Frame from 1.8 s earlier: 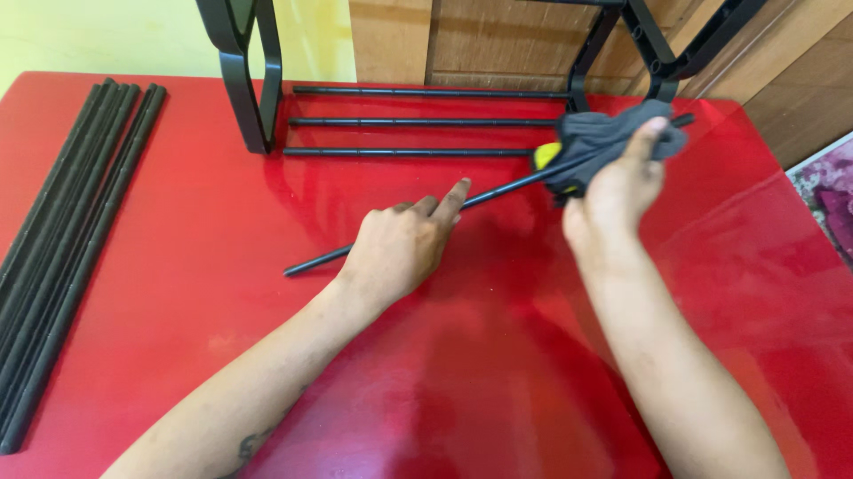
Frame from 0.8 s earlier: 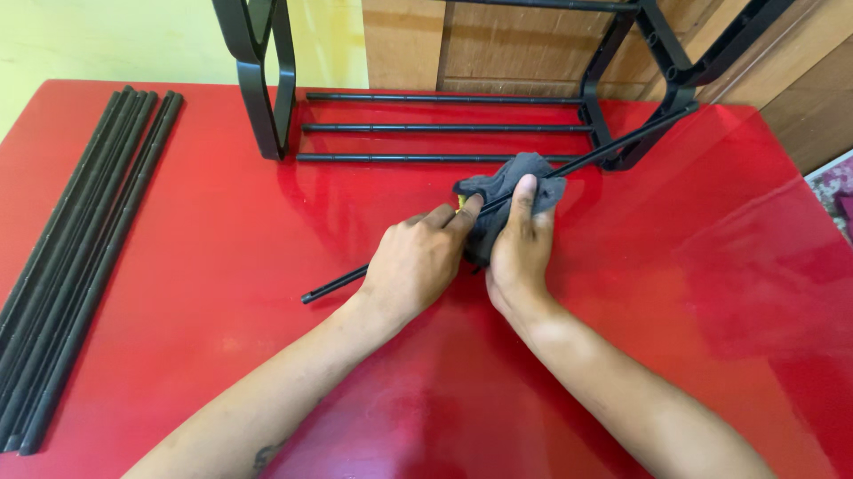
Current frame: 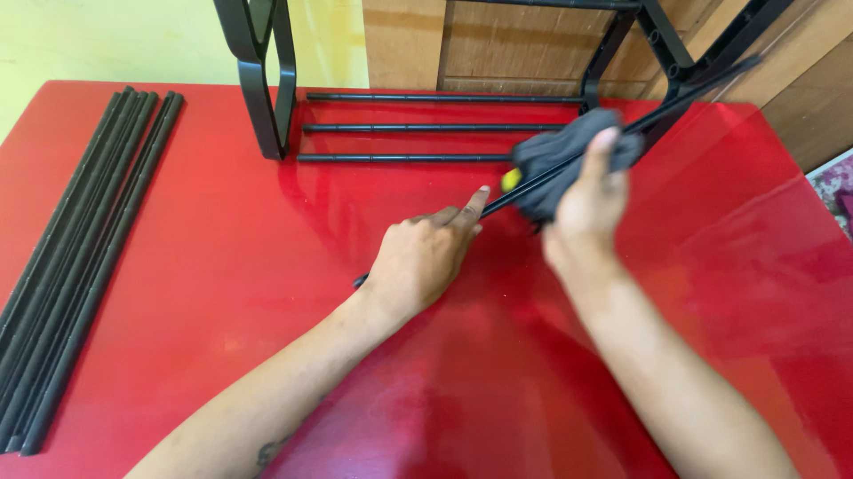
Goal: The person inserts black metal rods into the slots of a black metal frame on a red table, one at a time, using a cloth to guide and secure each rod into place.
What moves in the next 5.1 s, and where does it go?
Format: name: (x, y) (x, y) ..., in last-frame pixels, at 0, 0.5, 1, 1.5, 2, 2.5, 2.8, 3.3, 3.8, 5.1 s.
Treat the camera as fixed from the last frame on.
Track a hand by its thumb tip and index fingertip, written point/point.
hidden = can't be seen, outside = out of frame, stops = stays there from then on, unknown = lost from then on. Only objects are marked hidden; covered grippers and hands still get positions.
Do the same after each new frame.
black metal rod: (553, 173) (602, 130) (395, 151) (451, 195) (437, 180) (439, 182) (420, 161) (504, 177) (491, 194) (466, 207)
gray and yellow cloth: (568, 162) (513, 187) (554, 159) (540, 162) (583, 152) (568, 157) (635, 138) (588, 149) (649, 132) (607, 154)
left hand: (466, 233)/(479, 188) (483, 223)/(479, 194) (457, 210)/(502, 166) (448, 202)/(428, 204) (438, 184)/(417, 185) (437, 188)/(423, 181) (412, 171)/(416, 143) (438, 212)/(476, 160) (463, 205)/(443, 216) (474, 216)/(478, 177)
right hand: (615, 135)/(583, 135) (540, 162)/(536, 145) (516, 180)/(505, 143) (515, 179)/(498, 157) (560, 169)/(545, 138) (551, 172)/(534, 142) (609, 155)/(657, 123) (637, 116)/(599, 112) (709, 104)/(675, 97) (652, 133)/(630, 118)

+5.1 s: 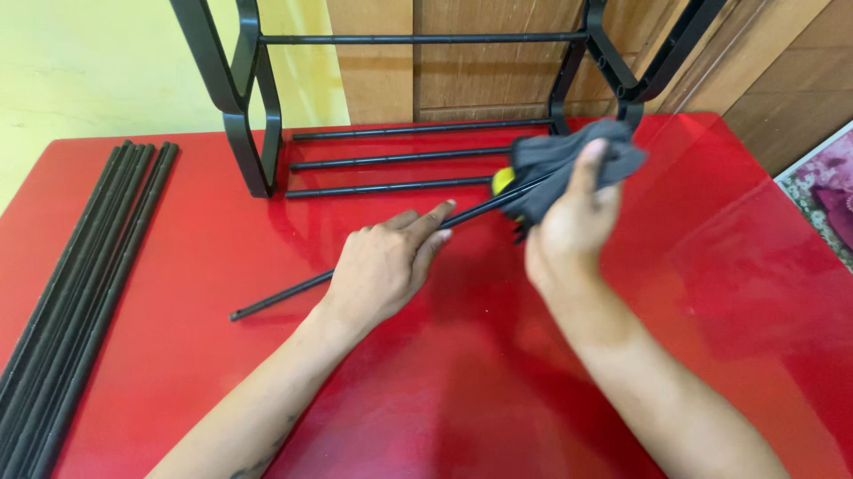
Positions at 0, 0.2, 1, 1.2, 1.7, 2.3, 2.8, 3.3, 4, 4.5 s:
black metal rod: (437, 228) (438, 232) (431, 224) (419, 227) (443, 233) (430, 241) (424, 239) (426, 245) (410, 246) (387, 244)
gray and yellow cloth: (565, 169) (537, 177) (585, 151) (561, 164) (576, 157) (524, 181) (505, 200) (585, 156) (576, 159) (489, 195)
left hand: (445, 236)/(447, 199) (448, 238)/(436, 228) (444, 229)/(425, 227) (432, 228)/(430, 215) (450, 238)/(428, 252) (443, 240)/(435, 250) (445, 235)/(451, 211) (444, 238)/(430, 260) (432, 235)/(429, 256) (416, 229)/(422, 255)
right hand: (602, 147)/(582, 135) (575, 145)/(556, 140) (621, 123)/(595, 119) (597, 140)/(576, 133) (616, 122)/(588, 122) (557, 150)/(534, 152) (545, 166)/(525, 161) (622, 132)/(600, 125) (627, 125)/(598, 122) (467, 219)/(458, 186)

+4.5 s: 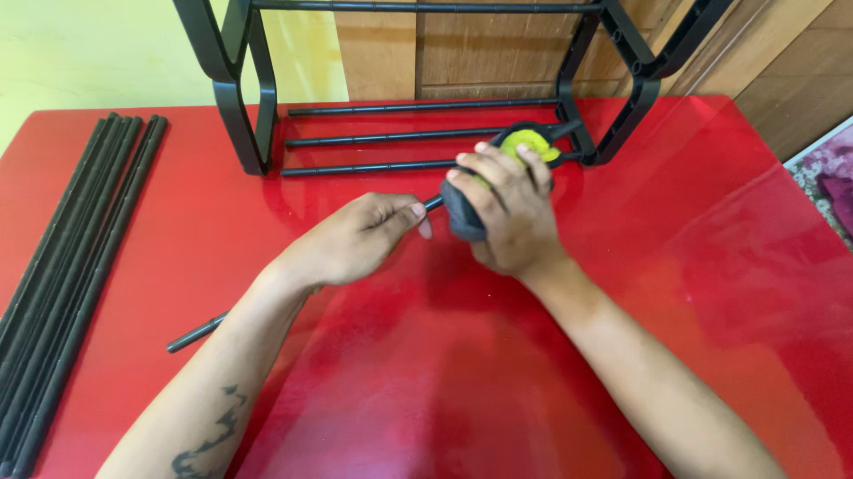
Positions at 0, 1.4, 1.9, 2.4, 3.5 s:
black metal rod: (389, 229) (355, 237) (365, 260) (346, 243) (410, 249)
gray and yellow cloth: (496, 180) (564, 180) (492, 212) (546, 192) (486, 218)
left hand: (419, 213)/(424, 241) (433, 224)/(416, 233) (455, 237)/(445, 230) (440, 226)/(419, 227) (444, 232)/(455, 248)
right hand: (472, 204)/(464, 169) (541, 176)/(561, 175) (472, 208)/(497, 204) (521, 188)/(542, 185) (469, 217)/(466, 188)

